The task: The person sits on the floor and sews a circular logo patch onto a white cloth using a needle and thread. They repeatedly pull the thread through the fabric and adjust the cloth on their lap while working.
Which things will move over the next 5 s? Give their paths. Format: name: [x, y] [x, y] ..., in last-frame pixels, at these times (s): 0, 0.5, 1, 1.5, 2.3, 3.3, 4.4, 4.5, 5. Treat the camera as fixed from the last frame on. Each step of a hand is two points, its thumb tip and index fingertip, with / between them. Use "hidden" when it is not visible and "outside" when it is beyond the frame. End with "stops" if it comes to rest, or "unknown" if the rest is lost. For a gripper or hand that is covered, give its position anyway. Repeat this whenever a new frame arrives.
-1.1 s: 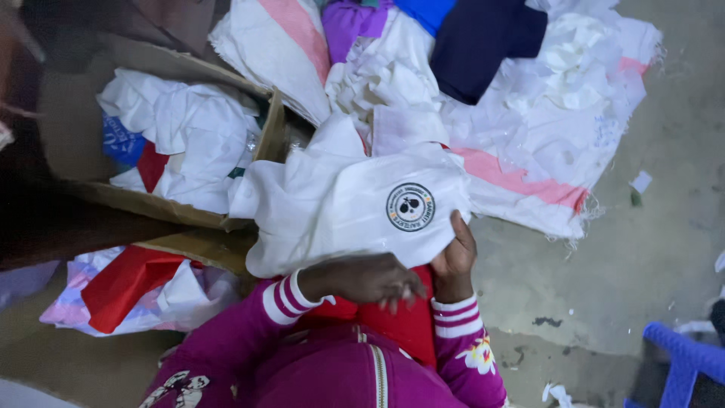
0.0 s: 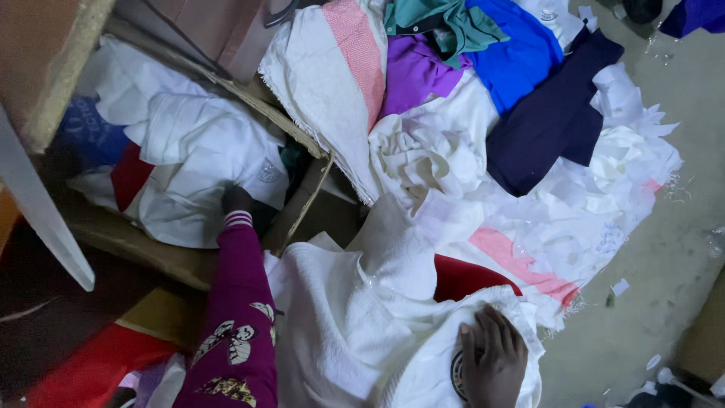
large white cloth with round logo: [379, 323] outside outside stops
small white cloth with round logo: [215, 187] [293, 338] outside outside outside outside outside outside outside
small metal thread snips: hidden [225, 263] [297, 308] [366, 351] hidden outside outside outside outside
left hand: [239, 185]/[232, 178] [271, 274]/[275, 247] outside [404, 380]/[390, 342] outside outside outside outside outside
right hand: [468, 333]/[478, 320] [489, 393]/[472, 373] outside outside outside outside outside/[496, 406] outside outside

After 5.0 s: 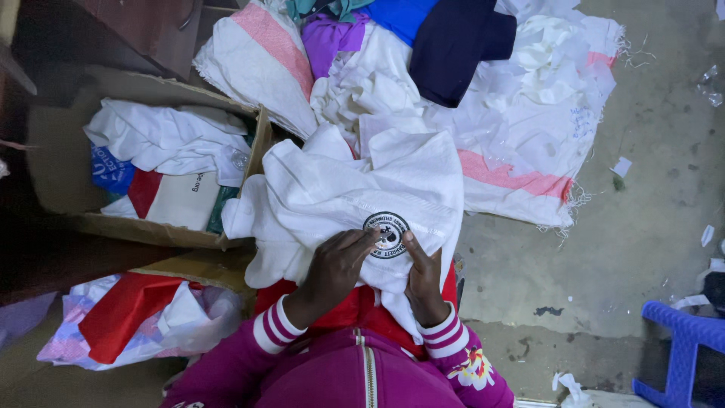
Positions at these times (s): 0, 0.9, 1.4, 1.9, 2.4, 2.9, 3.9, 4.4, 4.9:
left hand: [374, 253]/[384, 238] [350, 231]/[348, 200] [369, 268]/[372, 242] [367, 264]/[370, 239] [365, 266]/[369, 241] [369, 268]/[375, 248] [363, 259]/[368, 236] stops
right hand: [409, 235]/[419, 211] [421, 236]/[400, 225] [420, 236]/[398, 221] [420, 236]/[395, 224] [421, 237]/[395, 229] [416, 240]/[402, 222] [425, 236]/[396, 227] stops

